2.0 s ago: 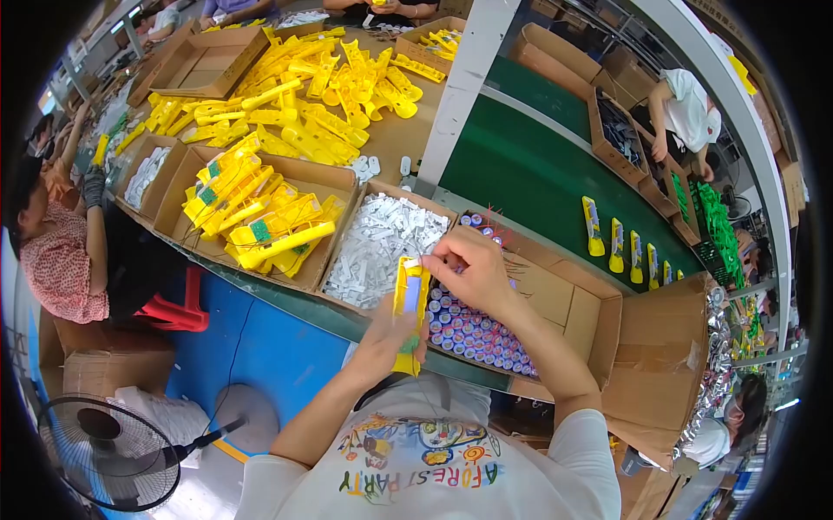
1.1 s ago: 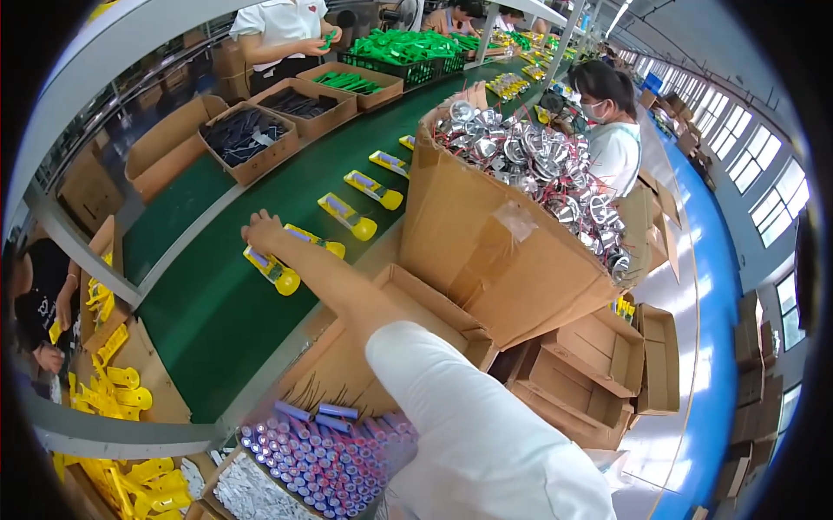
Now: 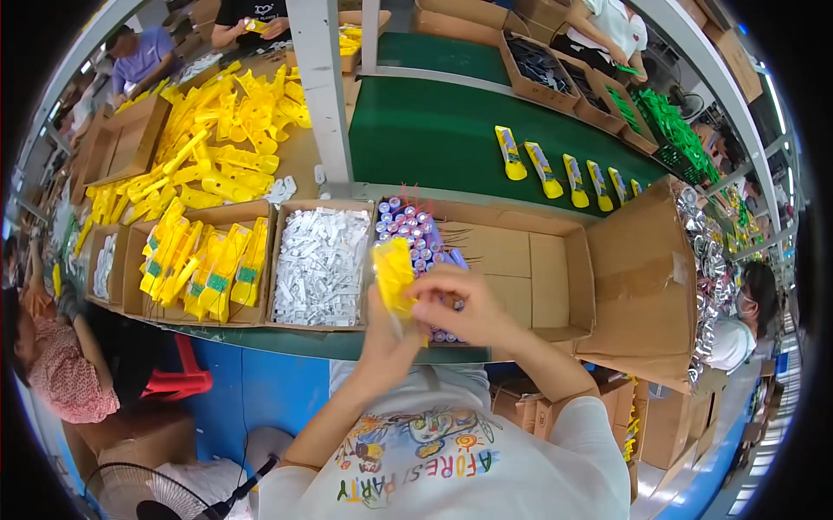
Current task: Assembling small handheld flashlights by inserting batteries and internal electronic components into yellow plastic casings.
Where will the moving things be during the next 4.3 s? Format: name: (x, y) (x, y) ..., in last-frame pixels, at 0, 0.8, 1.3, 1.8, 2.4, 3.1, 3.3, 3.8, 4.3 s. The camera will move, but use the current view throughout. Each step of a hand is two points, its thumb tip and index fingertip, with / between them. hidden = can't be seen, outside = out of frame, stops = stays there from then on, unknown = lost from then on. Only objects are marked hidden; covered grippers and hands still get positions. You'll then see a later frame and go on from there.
yellow flashlight casing: (397, 289) (395, 306) (330, 314) (283, 322) (321, 309) (364, 306) (364, 306) (408, 292) (490, 162)
purple battery: hidden (425, 274) (334, 291) (285, 303) (336, 296) (374, 291) (375, 291) (427, 277) (499, 151)
small white plastic piece: hidden hidden hidden hidden (317, 273) (356, 258) (359, 258) (399, 240) hidden
left hand: (416, 318)/(397, 279) (405, 325)/(396, 288) (349, 313)/(340, 295) (294, 316)/(294, 304) (342, 318)/(330, 297) (374, 312)/(373, 296) (376, 314)/(371, 293) (413, 300)/(404, 269) (237, 287)/(220, 260)
right hand: (417, 311)/(413, 299) (424, 277)/(423, 275) (332, 308)/(348, 304) (340, 284)/(331, 282) (317, 272)/(316, 233) (356, 252)/(382, 245) (369, 261)/(390, 257) (407, 241)/(403, 234) (493, 126)/(489, 118)

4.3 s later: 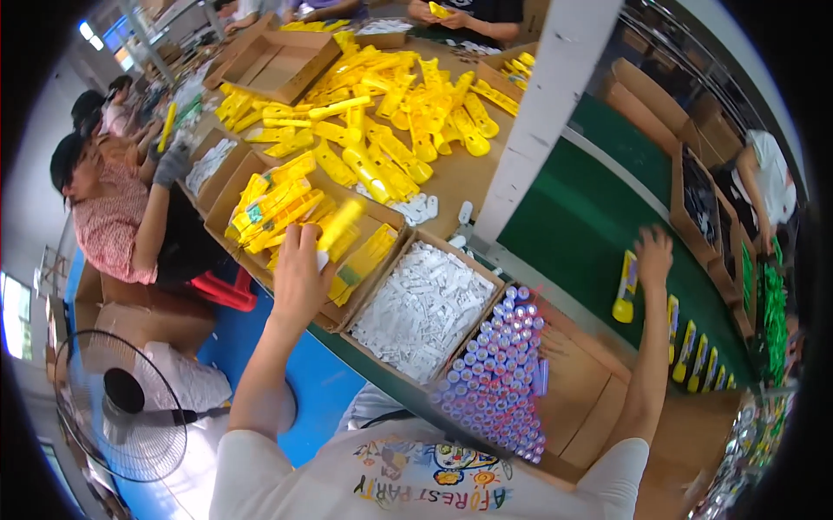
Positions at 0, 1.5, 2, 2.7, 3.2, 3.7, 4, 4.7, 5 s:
yellow flashlight casing: (333, 234) (481, 382) (447, 355) (376, 343) (397, 357) (589, 272) (633, 305) stops
yellow flashlight casing: hidden hidden hidden hidden hidden hidden (334, 229) (452, 359) (465, 373)
purple battery: hidden (494, 386) (449, 367) (374, 326) (400, 342) (601, 259) (636, 293) stops
left hand: (333, 273)/(329, 238) (474, 403)/(491, 372) (448, 393)/(451, 348) (382, 347)/(385, 321) (405, 358)/(411, 336) (373, 290)/(375, 267) (353, 259)/(347, 235) (444, 367)/(455, 335) (461, 386)/(474, 351)
right hand: (637, 245)/(638, 235) (502, 388)/(506, 382) (448, 371)/(452, 347) (425, 308)/(425, 302) (419, 321)/(428, 316) (615, 236)/(611, 228) (628, 255)/(631, 240) (469, 384)/(477, 382) (532, 373)/(536, 366)

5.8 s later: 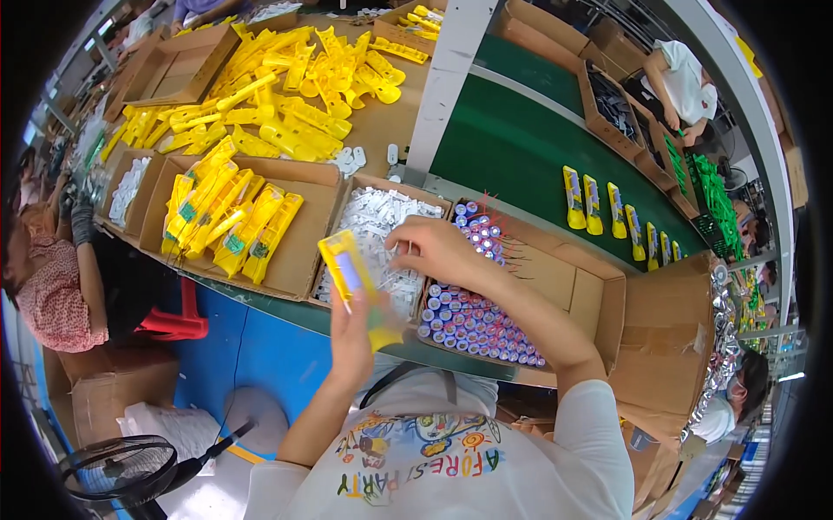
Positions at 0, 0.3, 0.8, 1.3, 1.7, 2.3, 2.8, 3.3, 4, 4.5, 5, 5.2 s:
yellow flashlight casing: (357, 287) (350, 300) (394, 315) (536, 177) (554, 189) (577, 200) stops
yellow flashlight casing: hidden hidden hidden hidden (259, 206) (423, 295) (436, 281) (458, 316) (450, 321) (462, 324) (461, 313) (453, 309)
purple battery: (349, 272) (340, 282) (392, 303) (544, 161) (555, 170) (574, 188) stops
purple battery: hidden hidden hidden hidden hidden hidden hidden hidden (501, 265) (508, 252) (478, 288) (459, 289)
small white plastic piece: hidden (401, 246) (399, 273) hidden hidden hidden hidden hidden hidden hidden hidden hidden
left hand: (364, 290)/(364, 278) (351, 299)/(353, 279) (402, 317)/(396, 292) (295, 251)/(292, 228) (282, 229)/(260, 202) (409, 301)/(419, 263) (427, 302)/(426, 272) (460, 332)/(463, 302) (457, 332)/(457, 307) (466, 332)/(471, 302) (468, 323)/(471, 289) (466, 323)/(466, 281)
right hand: (396, 266)/(399, 256) (396, 257)/(395, 251) (414, 281)/(412, 267) (562, 136)/(553, 130) (546, 148)/(544, 144) (434, 301)/(440, 299) (434, 324)/(440, 314) (498, 271)/(493, 255) (513, 265)/(507, 250) (510, 259)/(515, 247) (496, 305)/(483, 291) (475, 323)/(459, 298)

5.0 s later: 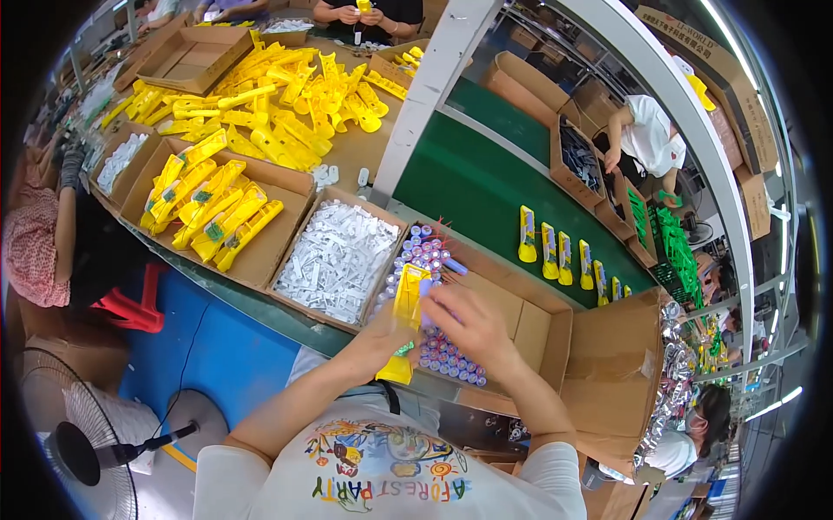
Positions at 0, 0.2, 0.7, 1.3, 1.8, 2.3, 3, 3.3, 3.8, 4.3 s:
yellow flashlight casing: (406, 322) (398, 317) (395, 357) (334, 325) (332, 304) (483, 208) (529, 222) stops
yellow flashlight casing: hidden hidden hidden hidden hidden hidden (348, 258) (377, 290) (396, 314) (394, 323)
purple battery: (424, 299) (406, 300) (403, 355) (340, 322) (337, 289) (494, 199) (528, 212) stops
purple battery: hidden hidden hidden hidden hidden hidden (464, 291) (464, 291) (472, 280) (427, 309)
left hand: (413, 336)/(419, 305) (411, 335)/(414, 296) (400, 387)/(404, 356) (347, 352)/(351, 322) (351, 314)/(344, 281) (281, 260)/(294, 239) (357, 270)/(355, 247) (375, 308)/(376, 279) (392, 335)/(400, 298) (401, 342)/(402, 300)
right hand: (441, 319)/(429, 302) (419, 337)/(406, 308) (431, 274)/(412, 292) (368, 259)/(360, 254) (364, 269)/(365, 258) (517, 185)/(512, 176) (386, 303)/(371, 286) (381, 310)/(386, 302) (478, 294)/(468, 281) (434, 315)/(429, 290)

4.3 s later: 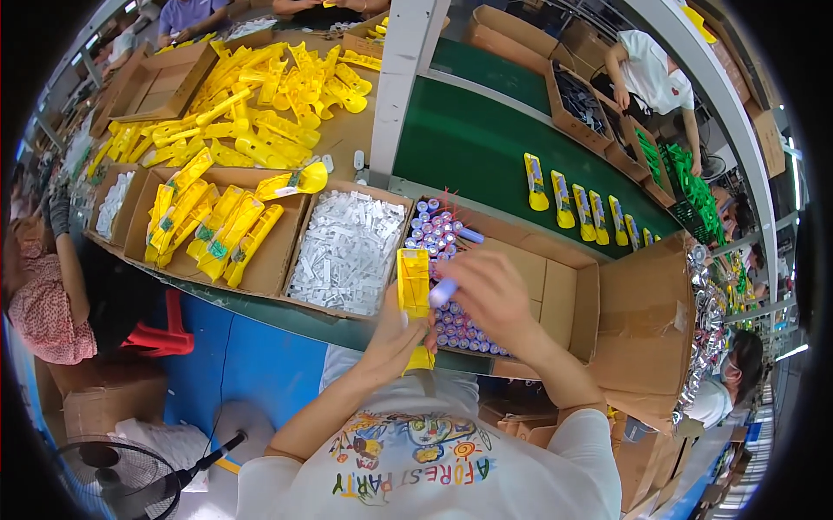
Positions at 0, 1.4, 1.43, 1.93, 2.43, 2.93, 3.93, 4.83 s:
yellow flashlight casing: (415, 307) (347, 299) (351, 299) (381, 302) (388, 306) (389, 303) (537, 186) (537, 186)
yellow flashlight casing: (292, 182) (292, 182) (292, 182) (292, 182) (292, 182) (292, 182) (419, 309) (396, 288)
purple battery: (444, 291) (329, 281) (333, 279) (374, 285) (387, 289) (389, 287) (537, 175) (537, 175)
small white plastic piece: hidden hidden hidden (363, 240) (374, 233) (380, 243) hidden hidden
left hand: (425, 324)/(420, 280) (321, 296)/(323, 273) (327, 297)/(328, 273) (374, 304)/(369, 288) (386, 306)/(383, 288) (393, 296)/(387, 275) (408, 317)/(413, 290) (413, 316)/(402, 275)
right hand: (454, 293)/(444, 268) (380, 206)/(382, 198) (382, 209)/(383, 201) (369, 246)/(367, 232) (378, 241)/(369, 226) (389, 246)/(414, 249) (417, 244)/(393, 234) (416, 304)/(425, 304)

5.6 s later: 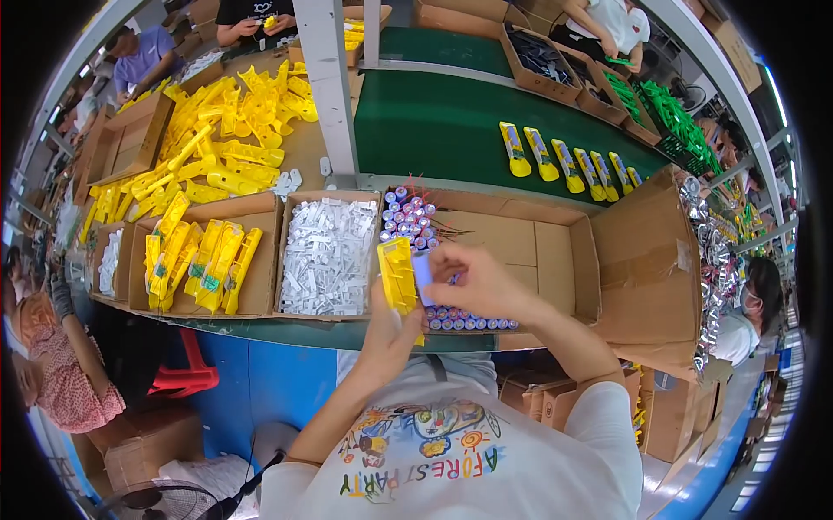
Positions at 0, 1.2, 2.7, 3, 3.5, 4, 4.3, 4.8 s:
yellow flashlight casing: (401, 286) (360, 227) hidden (323, 241) (344, 291) (365, 302) (378, 299) (309, 320)
purple battery: hidden (464, 258) (464, 258) (463, 264) (474, 254) (418, 264) (375, 292) (289, 307)
left hand: (416, 312)/(402, 275) (387, 274)/(373, 244) (328, 252)/(336, 246) (337, 261)/(351, 253) (337, 292)/(344, 258) (366, 318)/(359, 285) (386, 319)/(371, 281) (311, 326)/(295, 301)
right hand: (432, 282)/(435, 268) (407, 272)/(413, 272) (464, 281)/(465, 273) (464, 291)/(462, 285) (487, 256)/(486, 249) (417, 274)/(423, 267) (371, 300)/(388, 300) (346, 260)/(350, 254)

